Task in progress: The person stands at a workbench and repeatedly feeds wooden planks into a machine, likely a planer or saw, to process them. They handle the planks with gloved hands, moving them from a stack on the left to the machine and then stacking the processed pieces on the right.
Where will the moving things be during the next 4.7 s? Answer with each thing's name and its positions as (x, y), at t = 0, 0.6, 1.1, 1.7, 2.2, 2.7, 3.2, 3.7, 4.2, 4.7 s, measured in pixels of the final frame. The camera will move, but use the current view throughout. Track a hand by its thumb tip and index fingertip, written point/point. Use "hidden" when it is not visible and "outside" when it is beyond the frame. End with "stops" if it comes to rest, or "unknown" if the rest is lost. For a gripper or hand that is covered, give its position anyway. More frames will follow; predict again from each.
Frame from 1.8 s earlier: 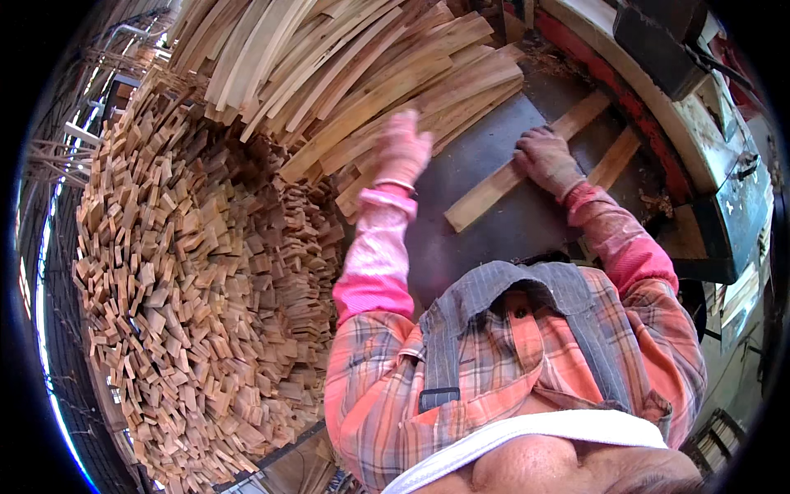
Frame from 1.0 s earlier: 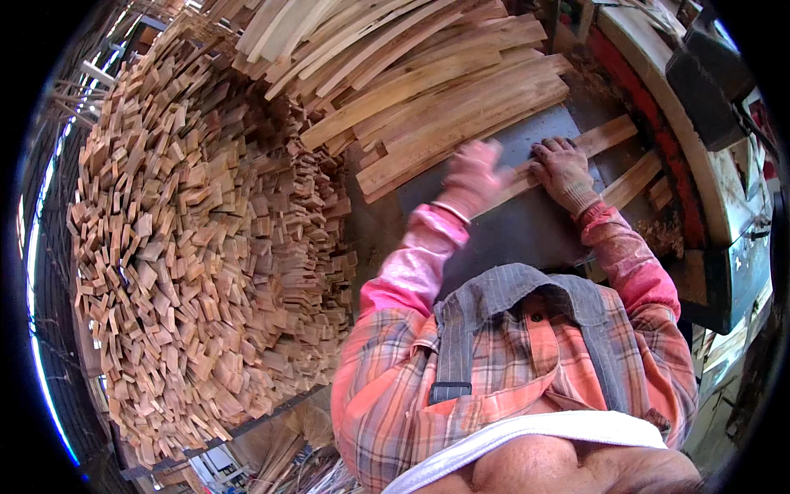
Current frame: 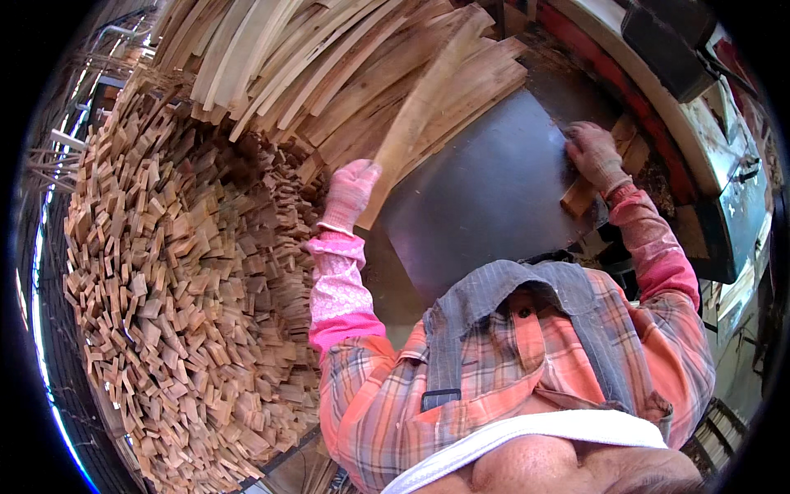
wooden plank: (605, 167) (621, 159) hidden hidden hidden hidden hidden hidden hidden hidden
wooden plank: (417, 109) (540, 164) (589, 182) (620, 156) hidden hidden hidden hidden hidden hidden
wooden plank: (457, 105) (457, 105) (450, 117) (538, 171) (582, 176) (641, 160) (641, 160) hidden hidden hidden
wooden plank: hidden hidden (478, 108) (478, 108) (460, 152) (481, 161) (570, 177) (601, 160) stops
wooden plank: hidden hidden (428, 109) (428, 109) (428, 109) (428, 109) (447, 94) (517, 149) (574, 184) (627, 142)
wooden plank: hidden hidden hidden hidden hidden hidden hidden (413, 127) (428, 129) (457, 146)
left hand: (379, 167)/(378, 166) (459, 181)/(444, 153) (392, 193)/(375, 176) (418, 190)/(398, 166) (421, 238)/(395, 205) (423, 229)/(420, 224) (392, 155)/(377, 127) (461, 185)/(457, 181) (389, 212)/(357, 198) (434, 251)/(409, 230)
right hand: (570, 143)/(570, 131) (524, 159)/(528, 156) (593, 139)/(596, 134) (547, 151)/(546, 141) (581, 137)/(582, 127) (480, 174)/(472, 156) (573, 148)/(574, 142) (524, 149)/(520, 122) (584, 145)/(586, 138) (449, 147)/(449, 136)

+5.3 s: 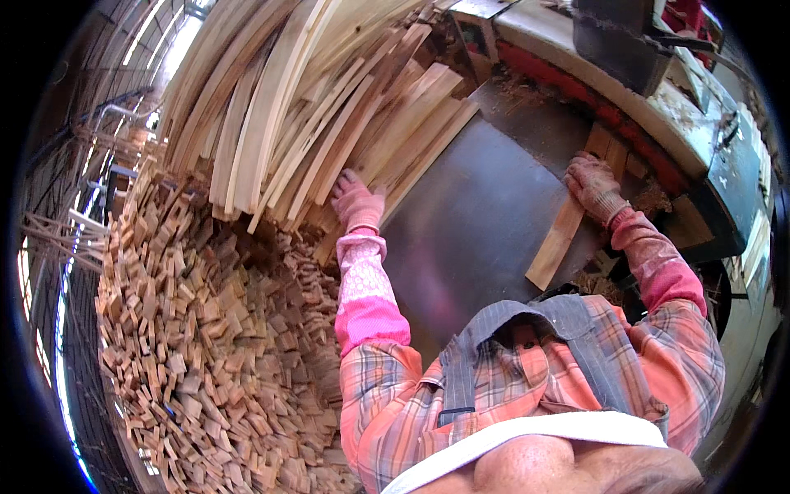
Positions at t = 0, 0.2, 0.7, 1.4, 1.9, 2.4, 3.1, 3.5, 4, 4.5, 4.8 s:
wooden plank: (570, 210) (586, 204) (604, 183) (604, 183) (604, 183) hidden hidden hidden hidden hidden hidden
wooden plank: (401, 133) (414, 134) (490, 211) (496, 208) (558, 210) (600, 192) (600, 192) (600, 192) hidden hidden hidden
wooden plank: hidden (432, 143) (432, 143) (410, 160) (501, 198) (526, 204) (560, 197) (577, 197) (580, 211) (580, 211) hidden
wooden plank: hidden hidden hidden hidden hidden hidden hidden (426, 264) (432, 252) (399, 224) (507, 240)
wooden plank: hidden hidden hidden hidden hidden hidden hidden (432, 192) (432, 192) (357, 232) (381, 236)
wooden plank: hidden hidden hidden hidden hidden hidden hidden (430, 224) (430, 224) (407, 237) (396, 243)
rough-edged wooden plank: hidden hidden hidden hidden hidden (374, 197) (376, 214) hidden hidden hidden (294, 270)
left hand: (379, 189)/(344, 172) (393, 190)/(362, 178) (471, 240)/(472, 243) (395, 209)/(362, 186) (489, 247)/(464, 224) (423, 201)/(394, 183) (363, 215)/(383, 212) (362, 219)/(379, 213) (365, 234)/(377, 221) (328, 253)/(334, 242) (324, 252)/(328, 243)
right hand: (569, 180)/(573, 176) (585, 169)/(587, 166) (487, 211)/(482, 193) (480, 208)/(491, 201) (566, 178)/(571, 173) (514, 207)/(518, 195) (553, 174)/(558, 168) (554, 169)/(559, 162) (467, 280)/(434, 245) (444, 202)/(437, 191) (534, 218)/(518, 213)

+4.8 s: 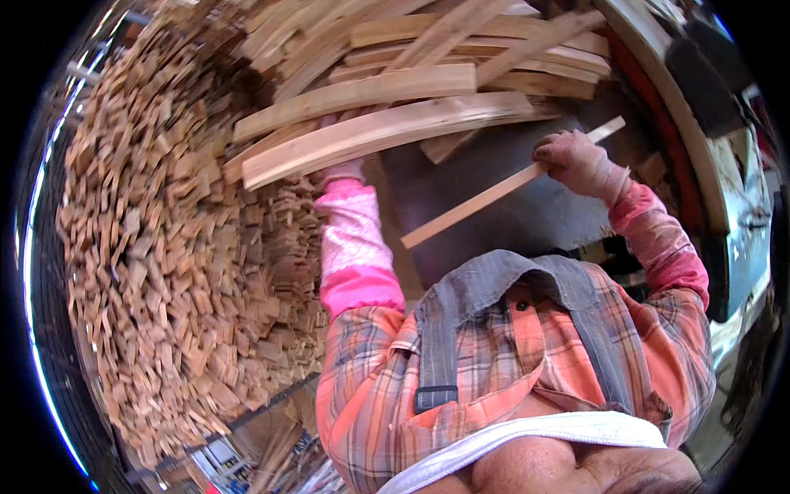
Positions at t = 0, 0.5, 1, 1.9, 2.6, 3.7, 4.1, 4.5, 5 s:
wooden plank: (516, 182) (560, 175) (621, 171) hidden hidden hidden hidden hidden hidden
wooden plank: (383, 133) (411, 144) (447, 145) (554, 185) (617, 168) (617, 168) hidden hidden hidden
wooden plank: (401, 141) (450, 144) (425, 157) (468, 158) (520, 182) (633, 153) (633, 153) hidden hidden
wooden plank: (531, 47) (531, 47) (531, 47) (531, 47) (531, 47) (584, 133) (557, 168) (588, 159) (603, 166)
rough-edged wooden plank: (278, 146) (322, 144) (369, 146) (369, 146) (369, 146) (408, 166) (419, 150) (444, 187) (425, 197)
left hand: (316, 133)/(323, 126) (404, 139)/(394, 119) (384, 127)/(393, 124) (370, 171)/(377, 175) (358, 168)/(333, 140) (379, 184)/(376, 154) (384, 176)/(376, 149) (402, 179)/(407, 174) (362, 198)/(357, 187)
right hand: (553, 172)/(539, 160) (537, 170)/(549, 170) (516, 160)/(503, 114) (615, 163)/(600, 139) (568, 161)/(555, 148) (557, 138)/(547, 121) (542, 156)/(536, 151) (598, 141)/(586, 124) (466, 172)/(439, 161)

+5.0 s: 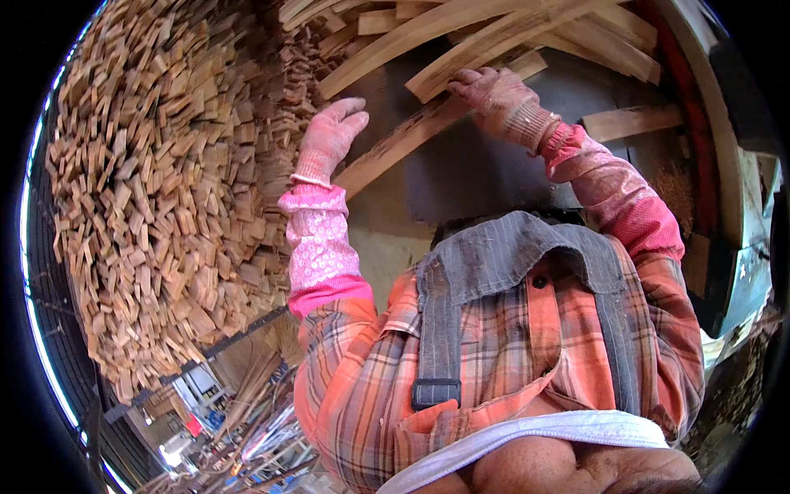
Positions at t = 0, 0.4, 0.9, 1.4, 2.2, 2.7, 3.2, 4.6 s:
rough-edged wooden plank: (432, 123) (428, 127) (487, 121) (625, 282) hidden hidden hidden hidden
wooden plank: (506, 37) (506, 37) (506, 37) (553, 18) (592, 133) (628, 139) (637, 144) hidden
wooden plank: (413, 35) (413, 35) (413, 35) (413, 35) (413, 35) (413, 35) (446, 48) (625, 154)
wooden plank: hidden hidden hidden hidden (510, 20) (510, 20) (510, 20) (561, 76)
left hand: (363, 114)/(360, 104) (327, 177)/(329, 168) (338, 163)/(340, 134) (441, 86)/(439, 39) (490, 159)/(503, 114) (563, 152)/(567, 129) (374, 71)/(359, 42) (476, 88)/(472, 83)
right hand: (482, 104)/(454, 87) (486, 116)/(463, 93) (501, 170)/(489, 156) (615, 287)/(603, 259) (589, 299)/(583, 293) (586, 151)/(591, 122) (601, 143)/(606, 120) (632, 120)/(636, 112)

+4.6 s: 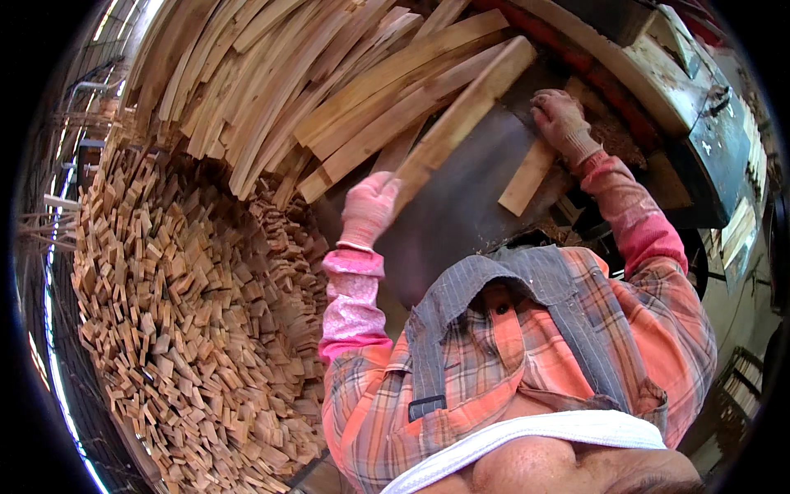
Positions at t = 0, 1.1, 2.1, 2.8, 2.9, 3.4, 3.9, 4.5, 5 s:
wooden plank: (457, 123) (539, 142) (595, 119) (595, 119) hidden hidden hidden hidden hidden
wooden plank: (401, 117) (460, 130) (540, 140) (591, 122) (591, 122) (591, 122) hidden hidden hidden
wooden plank: hidden (396, 133) (429, 151) (522, 147) (529, 146) (608, 121) (608, 121) (608, 121) hidden
wooden plank: hidden hidden (409, 109) (424, 100) (426, 109) (463, 159) (539, 138) (620, 129) (620, 129)
wooden plank: hidden hidden hidden hidden hidden (420, 112) (433, 106) (462, 154) (512, 159)
left hand: (398, 180)/(396, 176) (393, 214)/(395, 202) (361, 210)/(363, 211) (395, 179)/(362, 156) (405, 181)/(377, 160) (421, 224)/(427, 212) (406, 183)/(379, 162) (407, 237)/(410, 226) (337, 145)/(319, 115)
right hand: (535, 113)/(535, 103) (537, 110)/(538, 99) (529, 114)/(530, 105) (520, 122)/(524, 117) (526, 114)/(530, 110) (484, 146)/(479, 130) (531, 112)/(534, 108) (444, 163)/(439, 147) (503, 123)/(512, 118)

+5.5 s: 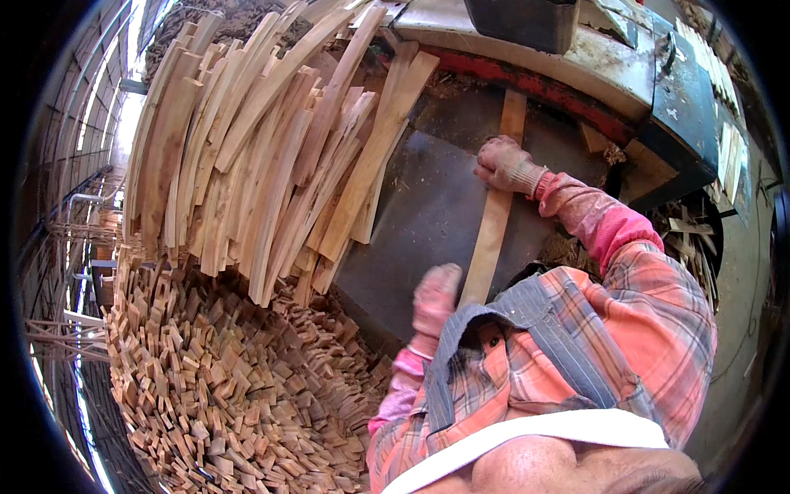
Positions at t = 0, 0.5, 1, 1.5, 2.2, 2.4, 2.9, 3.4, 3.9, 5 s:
wooden plank: (496, 198) (509, 176) (522, 170) (567, 127) (567, 127) (567, 127) hidden hidden hidden hidden
wooden plank: (377, 148) (377, 148) (380, 146) (471, 194) (508, 178) (513, 150) (513, 150) (513, 150) hidden hidden
wooden plank: (377, 185) (377, 185) (377, 185) (377, 185) (433, 175) (462, 183) (476, 189) (468, 206) (498, 192) (525, 139)
wooden plank: (336, 93) (336, 93) (336, 93) (336, 93) (336, 93) (336, 93) (336, 93) (336, 93) (336, 93) (428, 222)
left hand: (466, 293)/(452, 265) (496, 247)/(484, 219) (358, 242)/(328, 218) (449, 279)/(424, 254) (422, 261)/(396, 241) (444, 276)/(422, 254) (454, 277)/(434, 254) (429, 279)/(417, 267) (484, 222)/(471, 202) (281, 315)/(281, 313)
right hand: (479, 172)/(490, 168) (486, 179)/(493, 173) (501, 150)/(506, 146) (448, 215)/(448, 204) (488, 162)/(487, 155) (448, 200)/(443, 188) (461, 196)/(467, 185) (458, 182)/(463, 173) (416, 120)/(394, 110) (444, 237)/(437, 218)

